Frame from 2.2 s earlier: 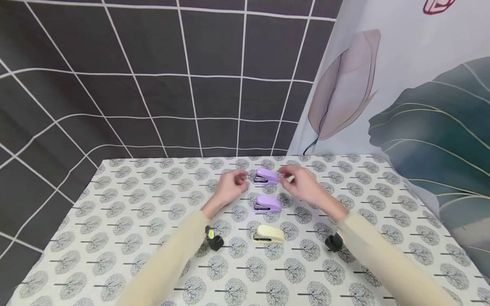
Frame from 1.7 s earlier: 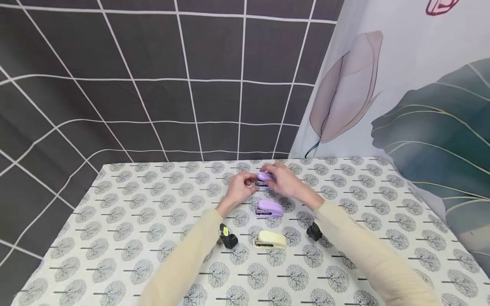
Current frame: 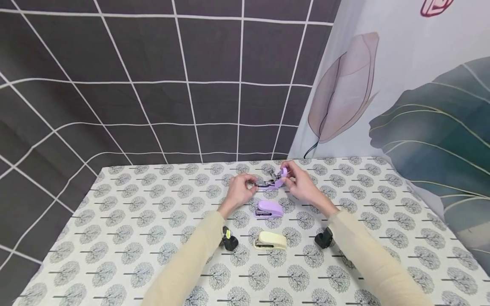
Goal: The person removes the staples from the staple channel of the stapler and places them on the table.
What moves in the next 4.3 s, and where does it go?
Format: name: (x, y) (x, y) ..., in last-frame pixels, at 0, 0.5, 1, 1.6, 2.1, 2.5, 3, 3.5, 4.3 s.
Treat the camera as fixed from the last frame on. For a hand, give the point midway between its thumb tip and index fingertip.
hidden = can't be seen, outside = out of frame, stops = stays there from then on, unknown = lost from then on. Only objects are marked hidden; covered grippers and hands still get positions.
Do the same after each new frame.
right hand: (286, 175) (290, 177) (293, 179) (294, 181) (302, 168) (275, 183) (269, 186) stops

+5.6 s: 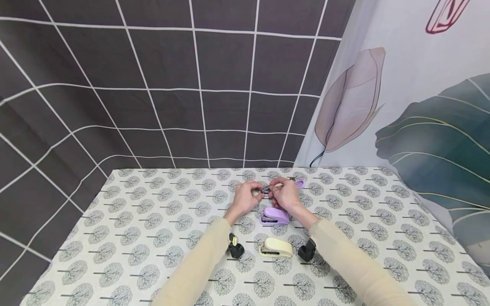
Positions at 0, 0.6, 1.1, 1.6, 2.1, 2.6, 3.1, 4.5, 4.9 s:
purple stapler: (283, 190) (272, 192) (275, 192) (279, 191) (283, 190) stops
silver staple strip: (267, 188) (272, 184) (280, 179) (287, 176) (297, 176) (307, 178) (312, 184) (309, 193) (309, 193)
right hand: (274, 188) (277, 183) (285, 180) (293, 178) (304, 176) (317, 178) (320, 184) (317, 193) (317, 196)

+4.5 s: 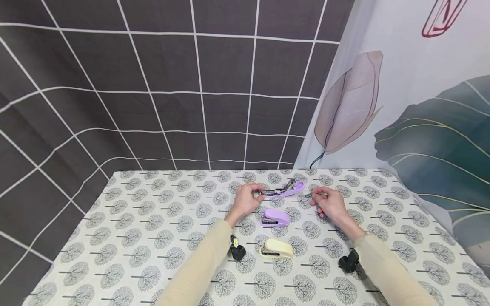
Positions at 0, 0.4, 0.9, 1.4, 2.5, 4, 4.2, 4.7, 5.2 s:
purple stapler: (276, 218) (276, 218) (276, 218) (276, 218) (270, 215) (279, 215) (280, 215) (284, 215) (286, 216)
left hand: (267, 194) (267, 194) (268, 194) (267, 194) (269, 221) stops
right hand: (317, 195) (317, 197) (317, 198) (321, 196) (274, 215) (293, 210) (296, 209) (304, 212) (307, 216)

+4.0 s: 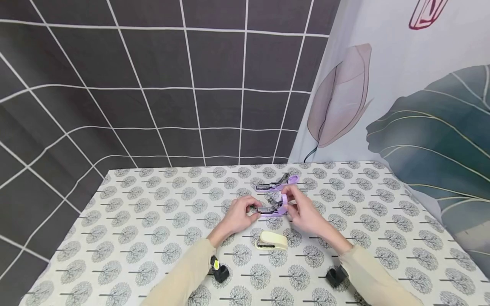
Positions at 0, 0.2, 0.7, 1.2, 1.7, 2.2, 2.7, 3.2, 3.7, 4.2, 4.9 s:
right hand: (288, 203) (290, 203) (298, 206) (302, 209) (303, 192) (275, 212) (272, 215) (271, 215) (270, 216) (269, 215) (269, 211)

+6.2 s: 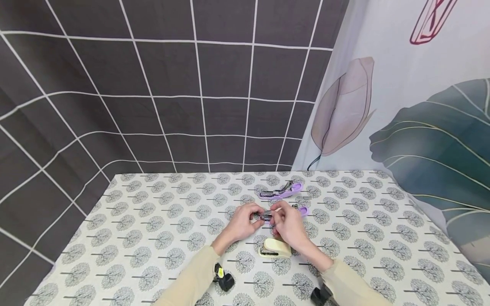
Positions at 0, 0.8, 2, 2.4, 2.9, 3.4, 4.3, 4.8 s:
purple stapler: (285, 216) (274, 218) (285, 217) stops
silver staple strip: (268, 212) (278, 209) (301, 206) (309, 208) (315, 212) (315, 217) (313, 220) (313, 220)
right hand: (275, 214) (284, 212) (308, 208) (317, 210) (324, 213) (324, 218) (321, 220) (322, 222)

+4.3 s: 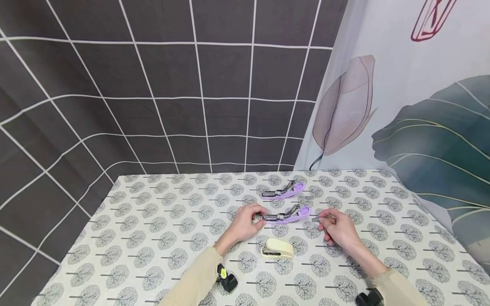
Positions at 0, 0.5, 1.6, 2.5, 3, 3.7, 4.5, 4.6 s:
cream stapler: (278, 248) (278, 248) (278, 248) (273, 247) (275, 245) (280, 247) (289, 248) (289, 249)
left hand: (271, 220) (271, 220) (261, 232) (271, 255) stops
right hand: (324, 220) (324, 221) (303, 234) (273, 247) (278, 245) (296, 245) (312, 248) (312, 249)

